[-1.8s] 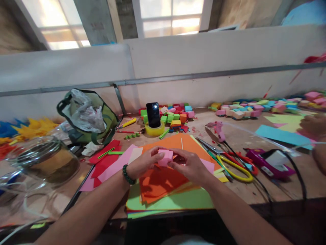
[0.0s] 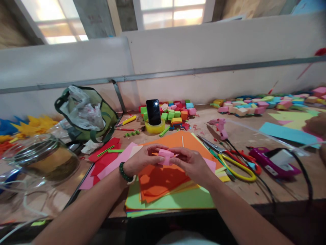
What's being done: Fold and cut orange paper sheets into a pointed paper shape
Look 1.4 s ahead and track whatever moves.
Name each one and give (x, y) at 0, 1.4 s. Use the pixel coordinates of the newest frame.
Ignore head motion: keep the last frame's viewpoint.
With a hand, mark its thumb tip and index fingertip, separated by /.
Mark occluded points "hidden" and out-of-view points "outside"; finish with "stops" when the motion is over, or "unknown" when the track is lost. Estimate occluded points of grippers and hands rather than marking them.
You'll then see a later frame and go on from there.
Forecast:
left hand: (166, 159)/(167, 150) (163, 149)/(167, 149)

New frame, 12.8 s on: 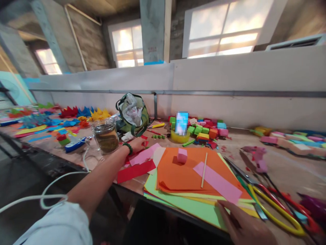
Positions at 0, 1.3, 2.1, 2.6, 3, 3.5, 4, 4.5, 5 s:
small green paper strip: hidden (202, 164) (206, 170) (207, 173) (207, 172) (208, 173) (211, 174) stops
left hand: (149, 145)/(148, 143) (207, 173)/(207, 172) (209, 177)/(210, 176) (207, 178)/(208, 179) (208, 175)/(208, 180) (210, 178)/(209, 175) (212, 182)/(210, 186) (211, 181)/(208, 188) (210, 183)/(209, 189)

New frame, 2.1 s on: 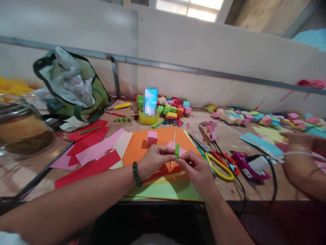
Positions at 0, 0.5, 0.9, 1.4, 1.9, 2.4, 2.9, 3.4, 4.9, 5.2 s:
small green paper strip: (177, 150) (178, 153) (178, 152) (179, 153) (182, 154) (182, 154) (181, 156) (179, 160) stops
left hand: (181, 158)/(181, 156) (178, 158)/(179, 158) (180, 156)/(179, 160) (182, 159)/(180, 154) (184, 162)/(181, 165) (183, 161)/(179, 168) (181, 163)/(180, 169) (177, 162)/(177, 169) (182, 162)/(182, 164) (183, 161)/(181, 162)
right hand: (177, 159)/(180, 164) (176, 160)/(181, 166) (176, 160)/(181, 166) (178, 159)/(180, 163) (180, 158)/(183, 164) (180, 157)/(182, 163) (179, 159)/(182, 163) (181, 160)/(179, 160) (185, 158)/(185, 165) (181, 158)/(184, 164)

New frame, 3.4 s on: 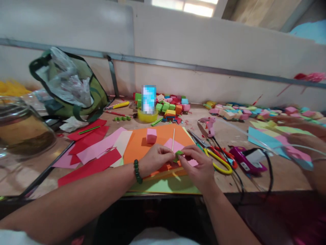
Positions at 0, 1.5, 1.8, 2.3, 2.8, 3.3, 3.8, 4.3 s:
left hand: (176, 157)/(177, 163) (181, 157)/(181, 159) (182, 156)/(180, 157) (182, 153)/(181, 153) (182, 153)/(181, 153) (180, 153)/(181, 154) (178, 153)/(176, 156) (179, 153)/(175, 157)
right hand: (180, 156)/(179, 155) (184, 153)/(185, 160) (180, 153)/(183, 159) (182, 153)/(183, 157) (182, 153)/(182, 156) (181, 154)/(181, 156) (181, 154)/(182, 158) (182, 154)/(183, 161)

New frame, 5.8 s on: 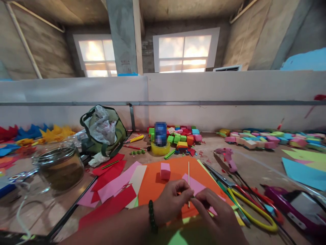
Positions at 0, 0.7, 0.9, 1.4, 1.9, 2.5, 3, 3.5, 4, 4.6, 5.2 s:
small green paper strip: hidden hidden (194, 197) (192, 206) (189, 203) (187, 205) (182, 177) (192, 199) (192, 197) (192, 195) (190, 196)
left hand: (197, 191)/(189, 197) (198, 193)/(190, 198) (197, 192)/(189, 199) (196, 197)/(187, 202) (189, 195)/(185, 200) (188, 198)/(184, 202) (184, 170)/(177, 178) (194, 193)/(186, 200) (191, 194)/(185, 202) (193, 197)/(192, 201) (191, 196)/(189, 198)
right hand: (194, 199)/(196, 208) (195, 201)/(199, 209) (194, 201)/(197, 209) (197, 206)/(204, 225) (200, 214)/(209, 236) (196, 212)/(204, 232) (193, 215)/(200, 234) (197, 214)/(203, 236) (199, 208)/(200, 214) (199, 198)/(198, 191) (195, 199)/(195, 191)

